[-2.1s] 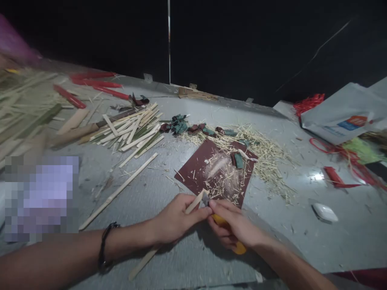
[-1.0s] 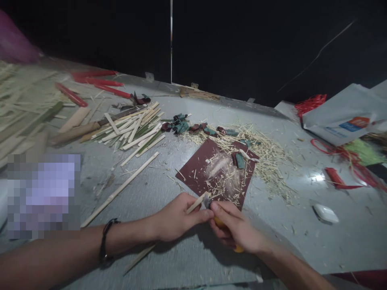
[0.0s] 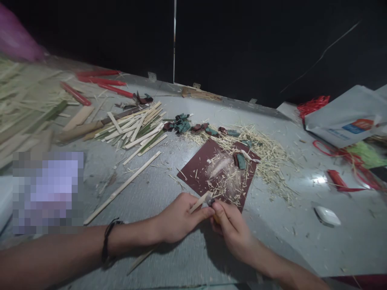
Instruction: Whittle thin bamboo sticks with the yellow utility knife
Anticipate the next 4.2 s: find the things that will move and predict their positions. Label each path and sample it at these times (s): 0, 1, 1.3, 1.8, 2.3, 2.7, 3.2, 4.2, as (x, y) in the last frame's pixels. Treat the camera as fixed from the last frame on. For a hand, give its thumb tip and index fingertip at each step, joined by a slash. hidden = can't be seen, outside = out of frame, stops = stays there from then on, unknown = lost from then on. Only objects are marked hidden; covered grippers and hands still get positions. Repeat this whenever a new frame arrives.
yellow utility knife: (221, 225) (225, 226) (228, 226) (229, 225) (235, 214) (229, 224) (229, 225) (239, 205)
left hand: (218, 212)/(214, 227) (219, 217)/(209, 230) (218, 216)/(207, 231) (219, 213)/(206, 228) (218, 212)/(194, 220) (220, 220)/(199, 226) (218, 219)/(196, 225) (216, 209)/(193, 221)
right hand: (213, 204)/(213, 225) (213, 201)/(218, 228) (214, 200)/(219, 226) (213, 200)/(218, 224) (227, 187)/(230, 210) (214, 201)/(221, 225) (213, 203)/(221, 226) (232, 181)/(230, 201)

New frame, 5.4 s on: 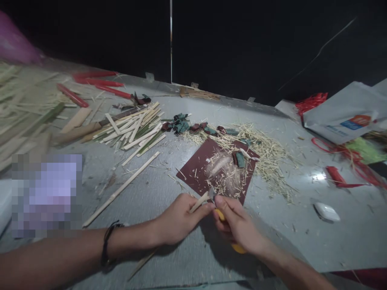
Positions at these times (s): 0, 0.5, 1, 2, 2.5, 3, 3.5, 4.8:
yellow utility knife: (226, 222) (228, 225) (229, 209) (226, 217) (224, 225) (228, 216) (226, 225) (235, 216)
left hand: (217, 209)/(200, 225) (217, 218)/(194, 221) (216, 209)/(193, 221) (218, 211)/(210, 228) (218, 212)/(215, 228) (218, 214)/(212, 226) (218, 214)/(214, 227) (218, 213)/(193, 221)
right hand: (216, 193)/(218, 216) (212, 201)/(220, 225) (222, 189)/(223, 210) (216, 195)/(219, 218) (211, 202)/(216, 225) (217, 193)/(221, 217) (211, 200)/(217, 224) (223, 192)/(230, 217)

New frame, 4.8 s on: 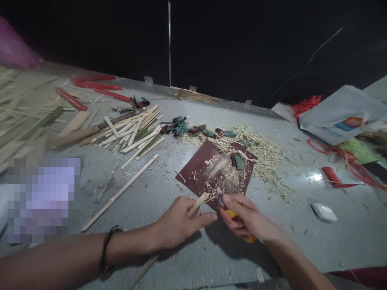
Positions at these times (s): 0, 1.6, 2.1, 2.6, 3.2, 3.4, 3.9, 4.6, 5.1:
yellow utility knife: (235, 217) (226, 223) (231, 217) (223, 228) (228, 217) (226, 218) (222, 228) stops
thin bamboo stick: (171, 238) (165, 231) (165, 229) (165, 237) (168, 236) (168, 237) (162, 235) (161, 236) (160, 237)
left hand: (217, 215)/(192, 223) (216, 226)/(194, 228) (211, 209)/(185, 224) (206, 213)/(205, 220) (206, 213)/(215, 193) (205, 214)/(216, 190) (207, 214)/(205, 215) (212, 222)/(201, 219) (214, 227)/(200, 224)
right hand: (222, 193)/(229, 218) (215, 198)/(219, 227) (221, 193)/(222, 220) (208, 206)/(218, 236) (219, 191)/(220, 218) (216, 194)/(218, 221) (206, 207)/(214, 235) (208, 205)/(218, 233) (207, 209)/(217, 235)

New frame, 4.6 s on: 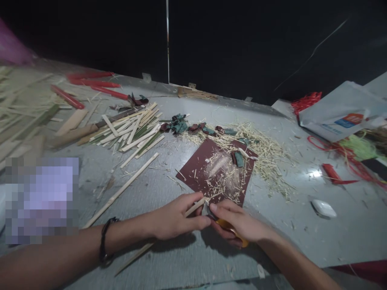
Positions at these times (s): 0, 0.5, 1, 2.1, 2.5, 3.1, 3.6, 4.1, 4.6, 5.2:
yellow utility knife: (227, 226) (226, 228) (224, 228) (220, 225) (230, 219) (223, 227) (235, 213) (228, 228) (227, 215) (227, 227)
left hand: (214, 221)/(202, 218) (216, 226)/(202, 223) (216, 227)/(200, 226) (221, 222)/(214, 234) (219, 219)/(195, 223) (219, 221)/(205, 230) (219, 222)/(194, 223) (222, 227)/(210, 233) (215, 207)/(196, 223) (219, 224)/(204, 231)
right hand: (209, 204)/(220, 232) (208, 208)/(219, 234) (208, 206)/(220, 235) (208, 208)/(211, 230) (218, 195)/(224, 220) (208, 204)/(214, 227) (223, 189)/(229, 214) (211, 204)/(224, 231) (220, 187)/(221, 210) (209, 204)/(220, 229)

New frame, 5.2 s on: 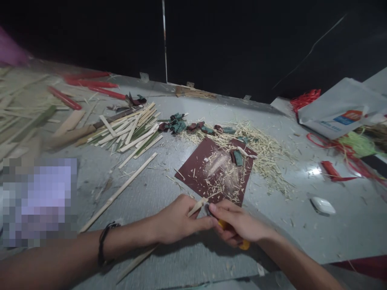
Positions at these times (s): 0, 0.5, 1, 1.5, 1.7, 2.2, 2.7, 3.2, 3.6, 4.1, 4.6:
yellow utility knife: (226, 226) (225, 226) (225, 213) (221, 225) (220, 226) (224, 215) (224, 226) (222, 223) (222, 212) (223, 224) (217, 223)
left hand: (218, 223)/(202, 230) (217, 221)/(205, 231) (212, 207)/(195, 222) (218, 226)/(206, 231) (217, 225)/(210, 233) (213, 208)/(199, 224) (220, 229)/(208, 232) (217, 218)/(211, 231) (213, 205)/(200, 224) (217, 220)/(202, 229) (215, 218)/(210, 231)
right hand: (208, 203)/(219, 228) (208, 203)/(220, 229) (216, 187)/(218, 210) (204, 205)/(215, 228) (206, 204)/(214, 228) (214, 188)/(217, 211) (207, 205)/(218, 231) (206, 203)/(216, 227) (212, 189)/(217, 213) (206, 204)/(217, 226) (207, 206)/(214, 230)

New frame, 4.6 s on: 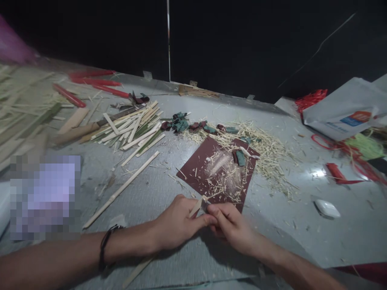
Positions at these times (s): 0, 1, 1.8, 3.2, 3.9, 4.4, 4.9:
yellow utility knife: (219, 223) (220, 229) (225, 215) (222, 221) (223, 222) (240, 199) (229, 210)
thin bamboo stick: (165, 241) (160, 230) (160, 231) (165, 228) (166, 232) (170, 227) (172, 227)
left hand: (216, 218)/(211, 231) (215, 235)/(189, 228) (210, 229)/(200, 224) (207, 202)/(201, 220) (209, 205)/(202, 218) (213, 205)/(197, 214) (208, 198)/(201, 208)
right hand: (209, 206)/(215, 230) (205, 210)/(214, 236) (208, 201)/(210, 214) (209, 199)/(212, 224) (209, 197)/(211, 217) (232, 176)/(228, 191) (219, 183)/(219, 207)

